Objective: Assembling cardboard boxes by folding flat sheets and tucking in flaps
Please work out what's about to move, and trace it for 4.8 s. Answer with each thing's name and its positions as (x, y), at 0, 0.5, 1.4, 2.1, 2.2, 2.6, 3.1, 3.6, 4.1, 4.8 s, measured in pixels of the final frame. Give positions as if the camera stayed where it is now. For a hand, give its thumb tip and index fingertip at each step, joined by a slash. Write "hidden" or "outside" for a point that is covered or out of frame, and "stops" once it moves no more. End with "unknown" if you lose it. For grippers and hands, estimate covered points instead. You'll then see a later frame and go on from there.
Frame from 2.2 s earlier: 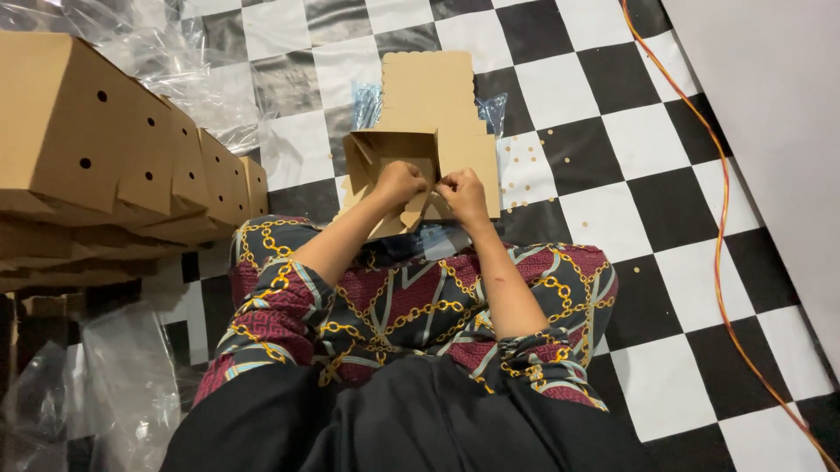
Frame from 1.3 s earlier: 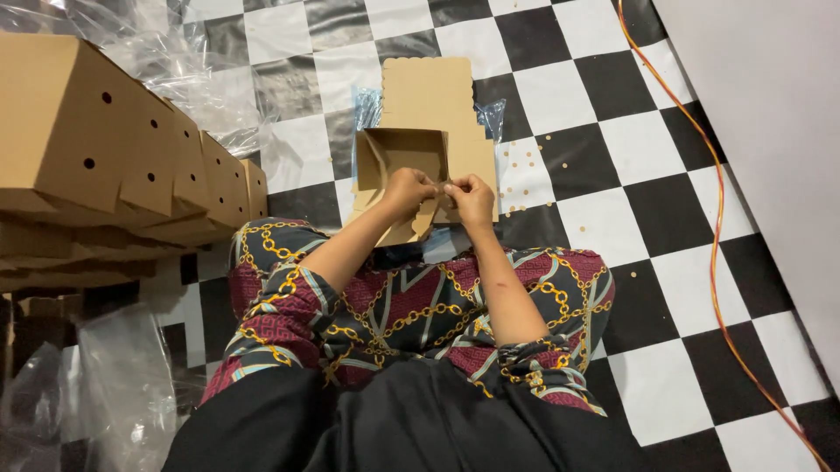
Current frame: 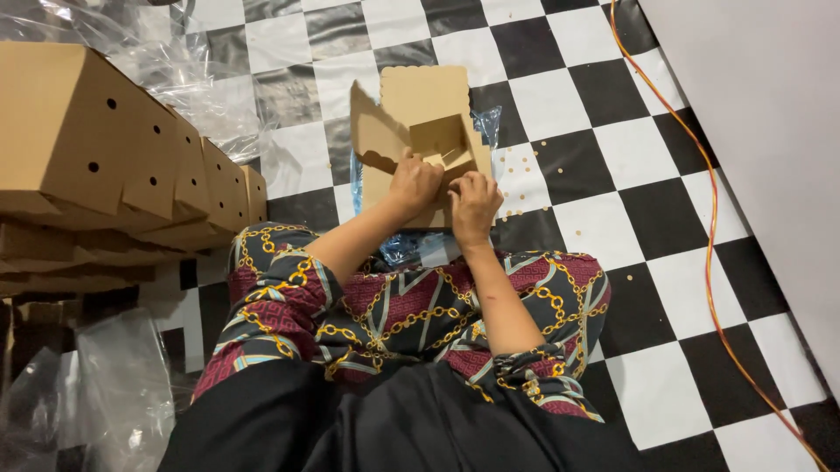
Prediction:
brown cardboard box: (420, 147) (451, 175) (450, 199) (440, 190) (435, 197) (418, 190) (428, 179) (420, 179) stops
left hand: (433, 174)/(435, 180) (425, 213)/(423, 216) (404, 206)/(403, 199) (391, 191)/(393, 183) (386, 189)/(388, 173) (424, 225)/(414, 225) (440, 235)/(443, 241) (442, 219)/(436, 201) (423, 211)/(414, 214) (424, 205)/(426, 208)
right hand: (450, 193)/(453, 186) (425, 205)/(424, 205) (418, 202)/(420, 196) (490, 193)/(491, 182) (483, 193)/(494, 182) (465, 195)/(464, 199) (470, 204)/(471, 211) (461, 210)/(457, 207) (437, 208)/(464, 187) (434, 211)/(465, 196)

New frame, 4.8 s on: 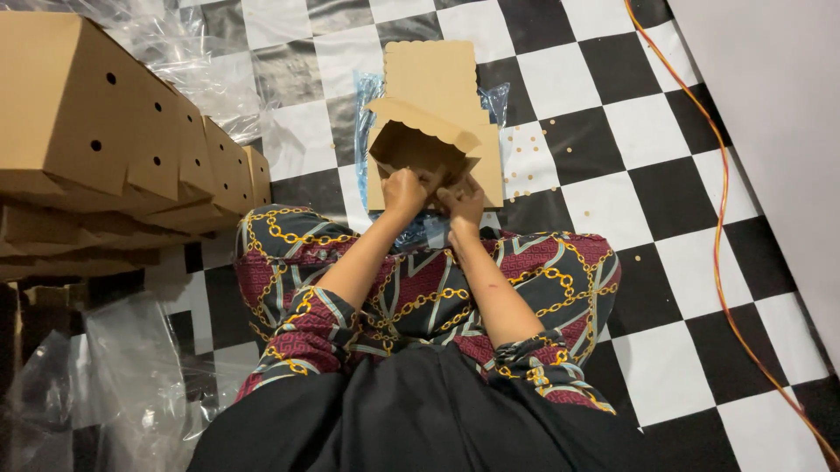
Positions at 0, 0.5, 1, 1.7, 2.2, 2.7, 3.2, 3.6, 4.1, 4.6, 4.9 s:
brown cardboard box: (420, 151) (422, 147) (419, 151) (417, 153) (431, 145) (451, 137) (444, 142) (438, 145) (409, 172) (417, 176) (413, 193)
left hand: (428, 183)/(429, 186) (432, 189)/(429, 190) (434, 189)/(436, 186) (439, 185)/(440, 185) (433, 194)/(430, 191) (432, 197)/(420, 188) (433, 203)/(428, 200) (438, 202)/(434, 191) (452, 177)/(447, 176) (448, 188)/(447, 187) (447, 195)/(441, 194)
right hand: (438, 189)/(469, 174) (434, 189)/(457, 171) (437, 192)/(456, 176) (445, 196)/(458, 177) (436, 198)/(445, 182) (482, 179)/(483, 167) (471, 173)/(483, 180) (452, 176)/(471, 167) (442, 192)/(457, 179) (448, 189)/(462, 179) (451, 188)/(464, 185)

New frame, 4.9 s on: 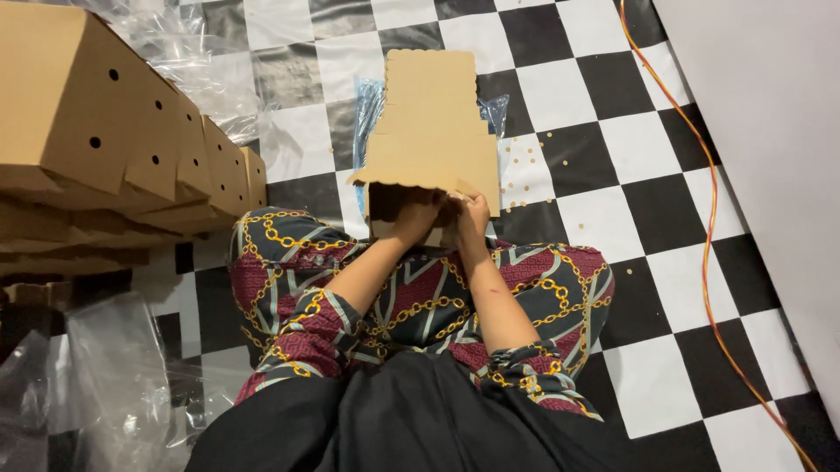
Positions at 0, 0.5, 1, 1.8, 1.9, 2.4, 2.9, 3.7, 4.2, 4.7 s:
brown cardboard box: (411, 199) (410, 194) (414, 192) (404, 201) (401, 201) (405, 177) (403, 167) (401, 160) (396, 166) (393, 169)
left hand: (445, 203)/(439, 202) (444, 196)/(439, 198) (444, 203)/(443, 204) (419, 220)/(429, 204) (429, 218)/(429, 202) (449, 205)/(443, 200) (425, 206)/(422, 199) (436, 183)/(424, 184) (439, 186)/(434, 188) (438, 185)/(435, 186)
right hand: (449, 196)/(462, 194) (441, 192)/(452, 190) (454, 201)/(453, 194) (447, 210)/(451, 196) (450, 212)/(452, 196) (446, 209)/(449, 202) (449, 199)/(447, 180) stops

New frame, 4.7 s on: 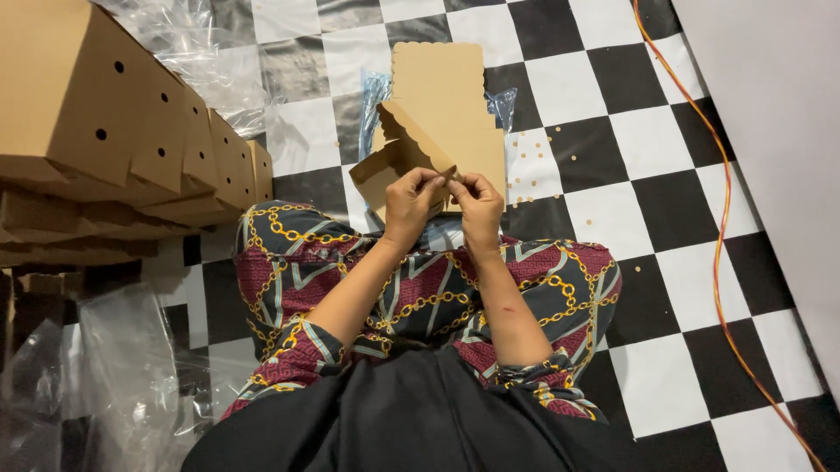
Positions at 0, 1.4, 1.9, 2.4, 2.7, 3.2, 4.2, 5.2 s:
brown cardboard box: (398, 163) (395, 177) (414, 163) (407, 167) (420, 157) (443, 160) (403, 162) (397, 157)
left hand: (443, 179)/(440, 180) (446, 182)/(443, 181) (456, 177)/(457, 171) (453, 176)/(454, 175) (460, 189)/(452, 184) (389, 173)/(394, 168) (452, 171)/(442, 168) (435, 194)/(435, 197)
right hand: (449, 180)/(452, 180) (451, 186)/(457, 178) (452, 184)/(473, 170) (455, 184)/(469, 173) (477, 176)/(475, 171) (498, 172)/(495, 173) (459, 174)/(459, 174) (446, 197)/(449, 180)

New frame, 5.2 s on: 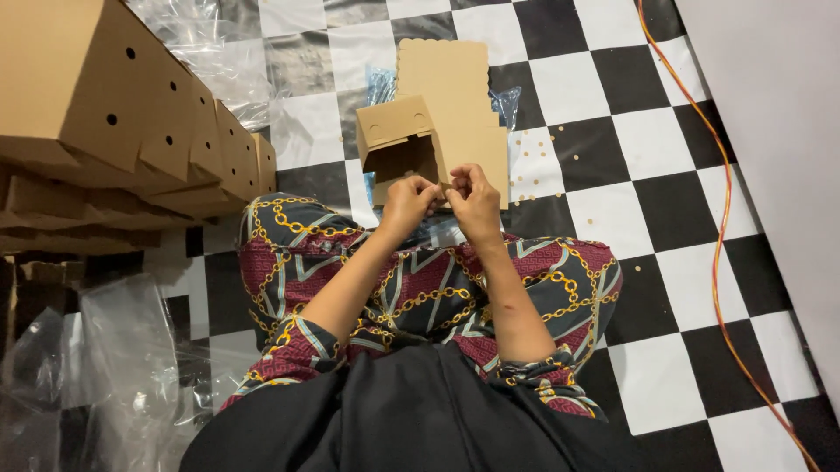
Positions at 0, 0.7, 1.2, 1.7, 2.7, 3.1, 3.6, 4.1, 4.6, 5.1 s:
brown cardboard box: (400, 151) (408, 149) (410, 154) (399, 149) (403, 156) (429, 143) (453, 136) (419, 99) (410, 112) (420, 129)
left hand: (437, 189)/(437, 192) (456, 190)/(454, 190) (456, 190)/(459, 185) (453, 182)/(452, 166) (448, 184)/(461, 162) (385, 112)/(404, 110) (420, 150)/(429, 122) (419, 143)/(417, 128) (425, 152)/(421, 138) (431, 169)/(427, 148)
right hand: (448, 192)/(452, 175) (466, 181)/(470, 152) (468, 185)/(470, 164) (452, 187)/(453, 167) (448, 191)/(451, 182) (473, 135)/(468, 140) (520, 68)/(507, 83) (450, 139)/(458, 127) (424, 159)/(432, 155) (507, 153)/(513, 140)

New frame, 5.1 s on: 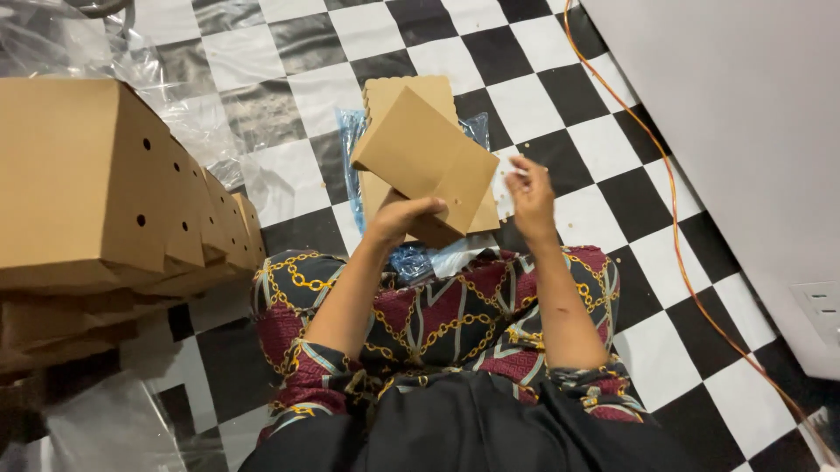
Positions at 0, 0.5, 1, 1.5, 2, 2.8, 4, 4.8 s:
brown cardboard box: (424, 164) (411, 160) (404, 160) (404, 157) (408, 160) (409, 160) (439, 183) (435, 179)
left hand: (444, 201)/(430, 180) (441, 213)/(444, 194) (424, 216)/(437, 191) (426, 216)/(439, 192) (432, 222)/(444, 200) (424, 220)/(436, 194) (410, 197)/(394, 178) (420, 170)/(395, 163)
right hand: (508, 175)/(511, 162) (474, 189)/(483, 158) (466, 191)/(473, 165) (463, 191)/(469, 165) (466, 194)/(472, 171) (521, 157)/(529, 163) (474, 202)/(485, 181) (476, 173)/(474, 167)

